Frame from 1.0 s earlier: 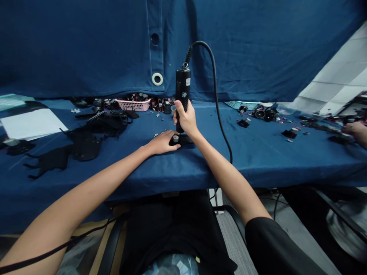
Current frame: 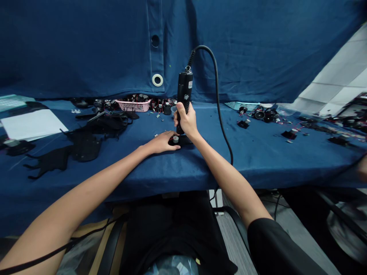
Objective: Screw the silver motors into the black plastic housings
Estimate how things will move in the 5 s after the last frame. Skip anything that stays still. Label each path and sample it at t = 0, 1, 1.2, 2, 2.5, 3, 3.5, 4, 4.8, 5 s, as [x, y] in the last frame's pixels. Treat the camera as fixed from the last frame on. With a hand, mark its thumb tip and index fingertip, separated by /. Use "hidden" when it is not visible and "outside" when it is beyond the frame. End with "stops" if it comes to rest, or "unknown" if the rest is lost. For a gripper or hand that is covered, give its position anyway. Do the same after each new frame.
right hand: [178, 102]/[179, 107] [180, 101]/[181, 106] [180, 102]/[181, 107] [183, 102]/[181, 104] [180, 102]/[181, 106] [178, 102]/[180, 107] [177, 102]/[180, 107] [177, 102]/[179, 108] [173, 127]/[180, 132] [173, 127]/[180, 131]

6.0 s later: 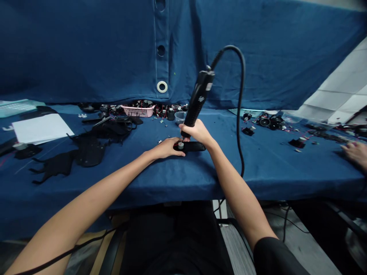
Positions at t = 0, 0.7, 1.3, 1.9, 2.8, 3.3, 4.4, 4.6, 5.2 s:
black corded electric screwdriver: [197, 102] [207, 113] [205, 114] [206, 115] [206, 117] [206, 117] [211, 122] [212, 126] [208, 131]
black plastic housing with fitted motor: [189, 147] [177, 137] [175, 138] [174, 139] [174, 138] [174, 138] [177, 137] [177, 137] [169, 125]
left hand: [186, 154]/[185, 143] [173, 144]/[171, 133] [177, 139]/[176, 134] [173, 134]/[171, 137] [172, 132]/[170, 135] [171, 132]/[170, 135] [175, 141]/[171, 133] [173, 144]/[171, 135] [165, 134]/[162, 126]
right hand: [179, 127]/[183, 133] [193, 114]/[188, 124] [185, 119]/[181, 128] [187, 117]/[181, 124] [187, 119]/[183, 124] [187, 119]/[184, 124] [209, 115]/[205, 122] [209, 119]/[204, 125] unknown

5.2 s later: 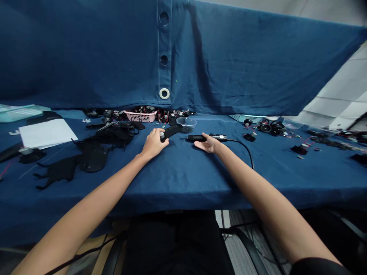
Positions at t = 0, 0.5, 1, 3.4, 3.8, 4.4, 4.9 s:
black plastic housing with fitted motor: [171, 131] [183, 139] [204, 110] hidden hidden hidden hidden
silver motor on black mount: [249, 137] [249, 137] [249, 137] [249, 137] [249, 138] [223, 115] [175, 150]
left hand: [167, 139]/[165, 132] [175, 145]/[178, 134] [173, 138]/[174, 127] [173, 144]/[175, 141] [170, 142]/[172, 140] [136, 134]/[131, 131] [142, 127]/[143, 126]

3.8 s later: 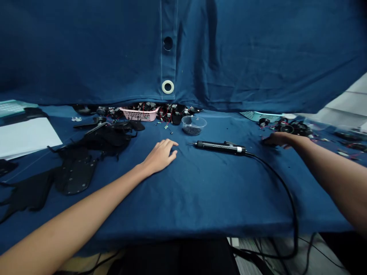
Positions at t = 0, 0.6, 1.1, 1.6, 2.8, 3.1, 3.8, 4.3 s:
silver motor on black mount: [270, 141] [245, 116] [182, 159] [183, 158] [190, 157] stops
flat black plastic housing: hidden hidden [141, 130] [151, 150] [176, 162] stops
left hand: [176, 151]/[177, 146] [133, 138]/[126, 134] [140, 131]/[141, 128] [160, 131]/[165, 128] [180, 168]/[183, 161] stops
right hand: [265, 136]/[273, 137] [249, 114]/[246, 116] [183, 158]/[183, 152] [189, 160]/[184, 149] [191, 159]/[189, 154] [190, 158]/[188, 154] stops

